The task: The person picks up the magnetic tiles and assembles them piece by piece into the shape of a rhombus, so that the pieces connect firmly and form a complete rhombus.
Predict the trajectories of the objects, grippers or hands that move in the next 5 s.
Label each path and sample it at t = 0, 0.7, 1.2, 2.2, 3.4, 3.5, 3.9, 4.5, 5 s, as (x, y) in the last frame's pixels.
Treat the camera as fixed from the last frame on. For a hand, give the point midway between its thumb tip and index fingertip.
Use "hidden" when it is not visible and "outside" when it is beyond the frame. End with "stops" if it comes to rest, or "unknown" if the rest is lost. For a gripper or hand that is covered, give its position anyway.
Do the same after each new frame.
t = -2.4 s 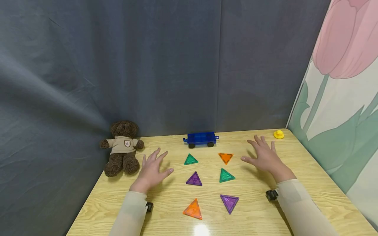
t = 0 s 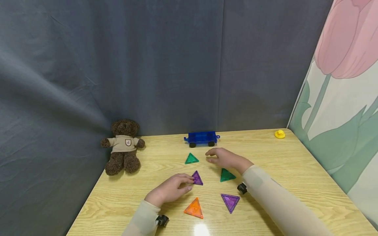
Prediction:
purple triangular magnetic tile: (196, 179) (184, 175) (179, 174) (179, 173) stops
green triangular magnetic tile: (191, 159) (191, 159) (191, 159) (198, 161) (202, 162) stops
left hand: (198, 184) (187, 180) (182, 177) stops
right hand: (211, 157) (205, 161) (201, 162) (207, 167) (207, 162) (207, 161) stops

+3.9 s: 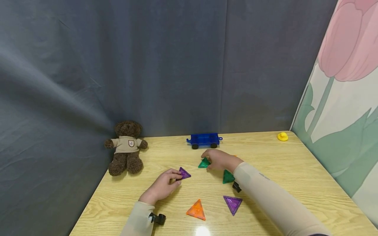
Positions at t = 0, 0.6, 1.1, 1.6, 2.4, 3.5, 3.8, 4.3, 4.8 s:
green triangular magnetic tile: (204, 164) (204, 164) (204, 165) (205, 165) (206, 163) (195, 165) (192, 166) (190, 167) (188, 168)
right hand: (208, 164) (208, 164) (207, 165) (208, 165) (210, 164) (200, 163) (197, 165) (195, 167) (193, 168)

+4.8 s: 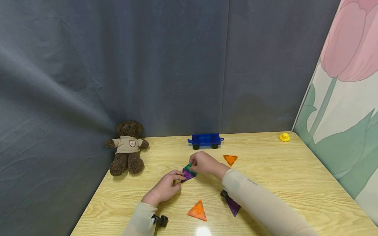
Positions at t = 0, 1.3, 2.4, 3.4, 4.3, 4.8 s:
orange triangular magnetic tile: (198, 211) (198, 211) (198, 211) (197, 211) (201, 202) (203, 189)
right hand: (195, 169) (197, 167) (201, 194) (201, 212) (207, 206) (209, 190)

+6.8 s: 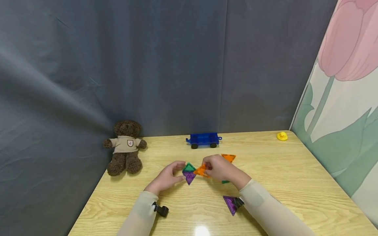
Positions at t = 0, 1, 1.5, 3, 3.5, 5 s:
orange triangular magnetic tile: (201, 171) (193, 175) (191, 177) stops
right hand: (208, 172) (200, 176) (198, 177) (197, 178) (198, 176) (231, 178)

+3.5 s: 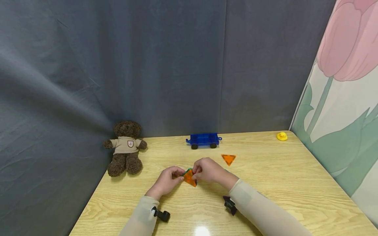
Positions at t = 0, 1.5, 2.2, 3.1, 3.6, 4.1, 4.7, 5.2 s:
green triangular magnetic tile: hidden (228, 176) (235, 175) (240, 172) (246, 163) (248, 160) (253, 155) (254, 154)
purple triangular magnetic tile: (226, 199) (226, 199) (226, 199) (226, 199) (226, 199) (226, 199) (226, 199) (235, 205)
left hand: (189, 176) (188, 175) (188, 176) (187, 175) (184, 164) (206, 176) (228, 196) (236, 207)
right hand: (198, 177) (231, 178) (238, 178) (245, 168) (251, 159) (254, 156) (260, 151) (261, 150)

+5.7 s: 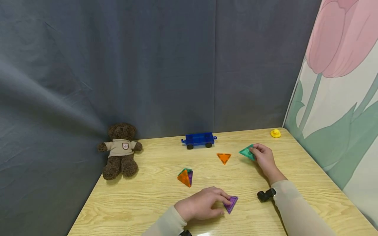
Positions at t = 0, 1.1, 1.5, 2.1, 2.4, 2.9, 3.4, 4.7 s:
green triangular magnetic tile: (247, 153) (243, 151) (243, 152) (236, 153) (230, 157) (225, 160) (222, 165) (220, 170)
purple triangular magnetic tile: (230, 203) (226, 192) (223, 188) (220, 185) (219, 183) (219, 183) hidden (219, 183)
left hand: (232, 209) (227, 202) (225, 199) (224, 196) stops
right hand: (255, 148) (251, 148) (251, 150) (245, 152) (238, 155) (233, 159) (229, 164) (227, 169)

